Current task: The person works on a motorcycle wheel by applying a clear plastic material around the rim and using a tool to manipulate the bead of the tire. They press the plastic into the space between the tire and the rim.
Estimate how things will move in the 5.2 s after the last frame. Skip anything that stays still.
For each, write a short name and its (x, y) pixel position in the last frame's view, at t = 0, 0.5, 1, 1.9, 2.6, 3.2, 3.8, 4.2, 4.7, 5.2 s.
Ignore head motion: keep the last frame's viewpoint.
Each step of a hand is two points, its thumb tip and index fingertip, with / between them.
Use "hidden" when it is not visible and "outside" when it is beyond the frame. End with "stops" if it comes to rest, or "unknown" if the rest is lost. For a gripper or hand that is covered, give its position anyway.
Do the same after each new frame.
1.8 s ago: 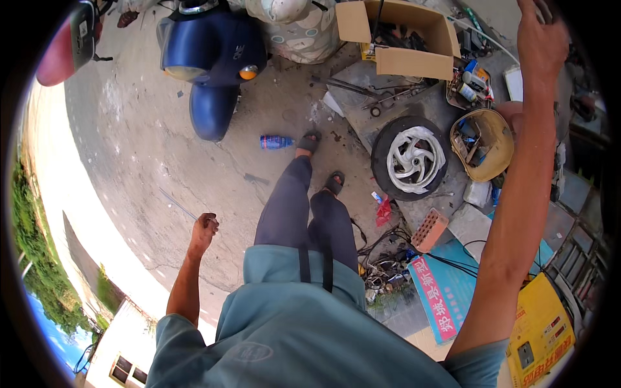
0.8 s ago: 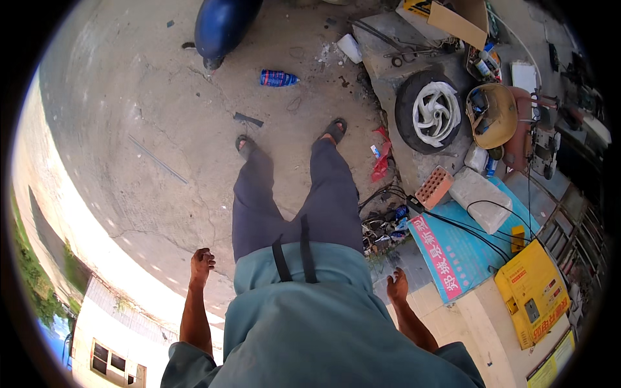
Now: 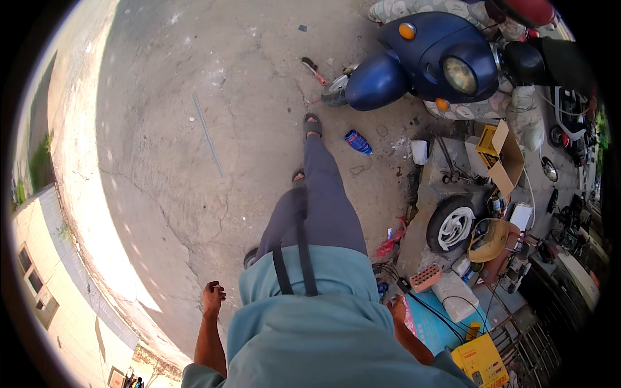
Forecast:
clear plastic film: (448, 247) (448, 247) (448, 247) (448, 247) (448, 247) (448, 247) (448, 247) (455, 235) (454, 231) (454, 230)
small dark metal valve tool: hidden hidden hidden hidden (442, 265) (435, 264) (442, 265) (448, 252) (445, 238) (444, 234)
left hand: (218, 285)/(219, 282) (222, 274)/(223, 271) (199, 257)/(200, 252) (371, 192)/(374, 175) (437, 190)/(438, 170) (445, 197)/(454, 176) (446, 202)/(458, 185) (459, 205)/(462, 205) stops
right hand: (388, 300)/(394, 294) (390, 298)/(397, 291) (362, 313)/(369, 310) (386, 292)/(391, 292) (426, 240)/(424, 246) (433, 267)/(436, 265) (438, 264)/(441, 264) (444, 247)/(443, 248) (439, 236)/(439, 238) (437, 234)/(437, 234)

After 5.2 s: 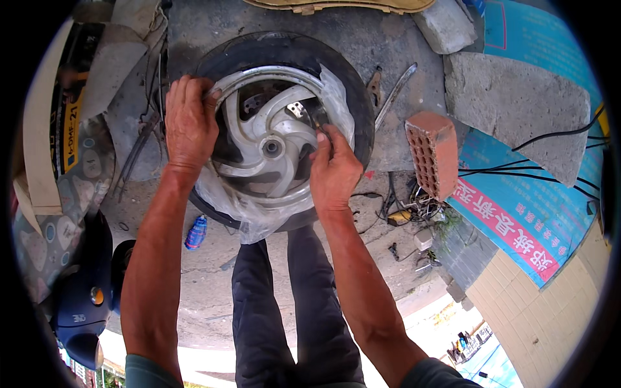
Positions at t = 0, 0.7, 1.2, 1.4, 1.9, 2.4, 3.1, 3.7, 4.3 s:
left hand: (213, 92)/(208, 86) (217, 91)/(210, 86) (224, 93)/(216, 73) (223, 94)/(221, 75) (216, 95)/(215, 86) (216, 95)/(214, 86) (218, 95)/(217, 82) (210, 85)/(206, 86) (229, 81)/(228, 77)

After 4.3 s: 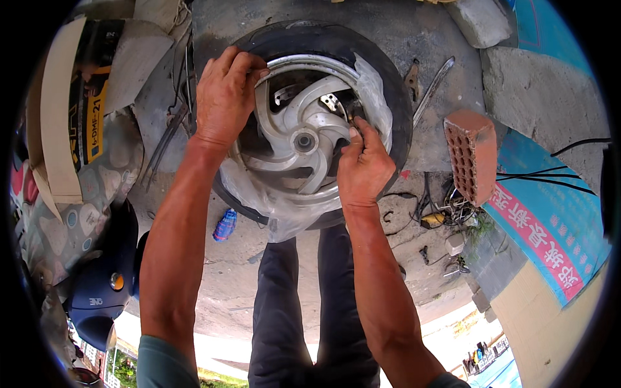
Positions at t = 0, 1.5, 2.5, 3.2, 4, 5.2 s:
clear plastic film: (286, 211) (307, 216) stops
left hand: (259, 71)/(258, 67) (337, 136)/(345, 113) (347, 134)/(354, 114) stops

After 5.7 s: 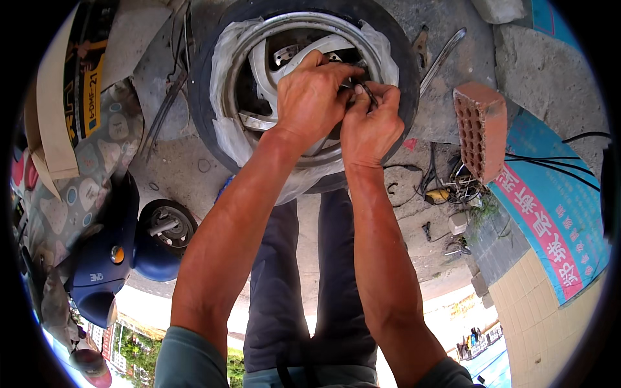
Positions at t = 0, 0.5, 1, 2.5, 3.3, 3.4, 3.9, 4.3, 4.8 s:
motorcycle wheel with black tire and silver rim: (304, 90) (304, 91) (305, 90) (304, 91) (320, 86) (314, 88) (308, 91) (314, 86) (306, 91)
small dark metal valve tool: (366, 89) (366, 89) (364, 90) (444, 102) (437, 89) (437, 89) (437, 89) (437, 89) (427, 90)
left hand: (351, 92)/(360, 71) (348, 92)/(356, 72) (346, 90)/(356, 69) (304, 173)/(306, 164) (334, 150)/(344, 113) (337, 126)/(349, 82) (324, 11)/outside (292, 4)/outside (261, 25)/outside
right hand: (363, 90)/(368, 87) (361, 88)/(367, 88) (359, 87)/(366, 84) (433, 95)/(435, 95) (378, 89)/(420, 65) (377, 90)/(419, 66) (385, 72)/(405, 70) (392, 55)/(412, 50) (424, 91)/(432, 84)

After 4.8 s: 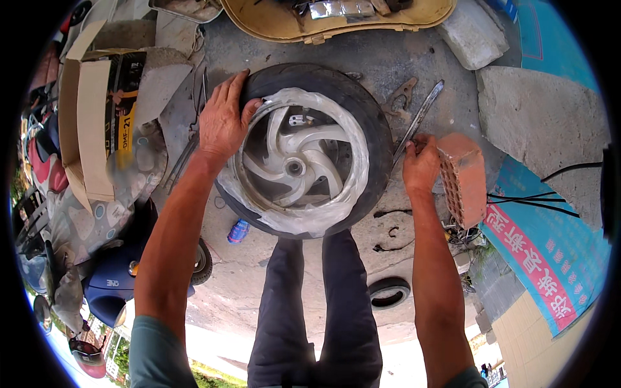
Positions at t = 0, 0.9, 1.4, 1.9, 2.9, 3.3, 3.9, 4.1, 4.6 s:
small dark metal valve tool: (413, 144) (329, 133) (329, 128) (326, 128) (322, 124) stops
left hand: (263, 100)/(245, 72) (307, 122)/(313, 84) (310, 121)/(314, 83) unknown
right hand: (411, 145)/(419, 137) (335, 132)/(341, 125) (328, 130)/(332, 127) (325, 133)/(330, 128) (323, 131)/(327, 121) (323, 132)/(327, 123) (323, 125)/(328, 119) stops

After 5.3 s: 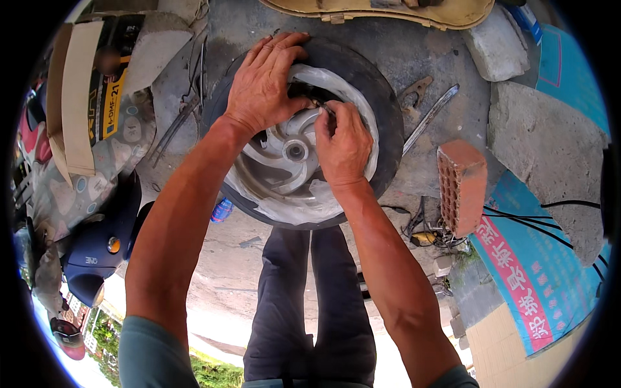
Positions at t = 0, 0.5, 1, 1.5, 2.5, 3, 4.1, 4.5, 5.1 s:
motorcycle wheel with black tire and silver rim: (300, 138) (297, 138) (297, 139) (292, 140) (293, 142) (296, 140) (296, 140) (298, 140) (317, 140)
clear plastic film: (300, 210) (300, 210) (300, 210) (300, 210) (348, 169) (370, 80) (370, 87) (406, 121) (385, 106)
small dark metal valve tool: (326, 109) (327, 110) (330, 111) (407, 109) hidden hidden hidden hidden hidden
left hand: (300, 96)/(303, 55) (304, 97)/(306, 55) (307, 99)/(309, 57) (281, 93)/(284, 58) (294, 82)/(294, 33) (300, 80)/(305, 33) (337, 99)/(362, 59) (334, 101)/(365, 58) (330, 92)/(343, 41)
right hand: (321, 116)/(328, 109) (324, 115)/(331, 109) (326, 115)/(332, 109) (399, 114)/(404, 107) (325, 56)/(319, 57) (355, 86)/(370, 53) (368, 95)/(361, 99) (413, 116)/(388, 132) (418, 152)/(423, 138)

